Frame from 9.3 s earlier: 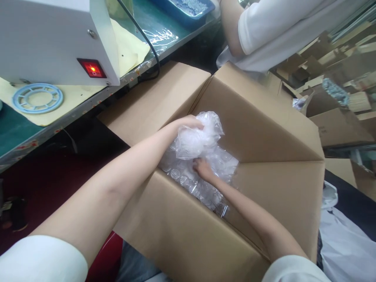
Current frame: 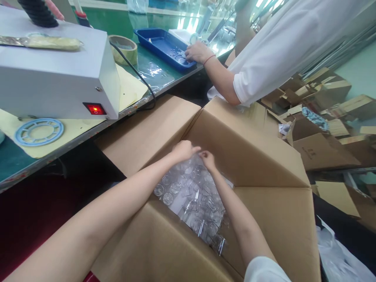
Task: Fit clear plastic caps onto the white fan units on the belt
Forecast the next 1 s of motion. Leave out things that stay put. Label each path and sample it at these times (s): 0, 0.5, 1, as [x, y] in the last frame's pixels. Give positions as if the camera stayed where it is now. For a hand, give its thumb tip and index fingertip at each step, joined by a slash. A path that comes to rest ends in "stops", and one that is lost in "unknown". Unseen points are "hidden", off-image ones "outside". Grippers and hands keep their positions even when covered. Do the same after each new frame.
handful of clear plastic caps: [195, 154] [192, 146] [193, 161]
left hand: [200, 148]/[190, 151] [192, 148]/[188, 149] [194, 174]/[192, 158]
right hand: [198, 151]/[198, 153] [186, 155]/[187, 156] [195, 154]/[193, 156]

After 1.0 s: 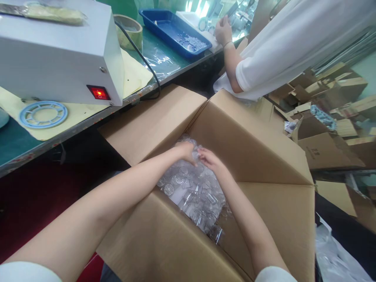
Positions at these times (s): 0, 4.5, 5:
right hand: [198, 147]/[196, 149] [182, 171]/[184, 174] unknown

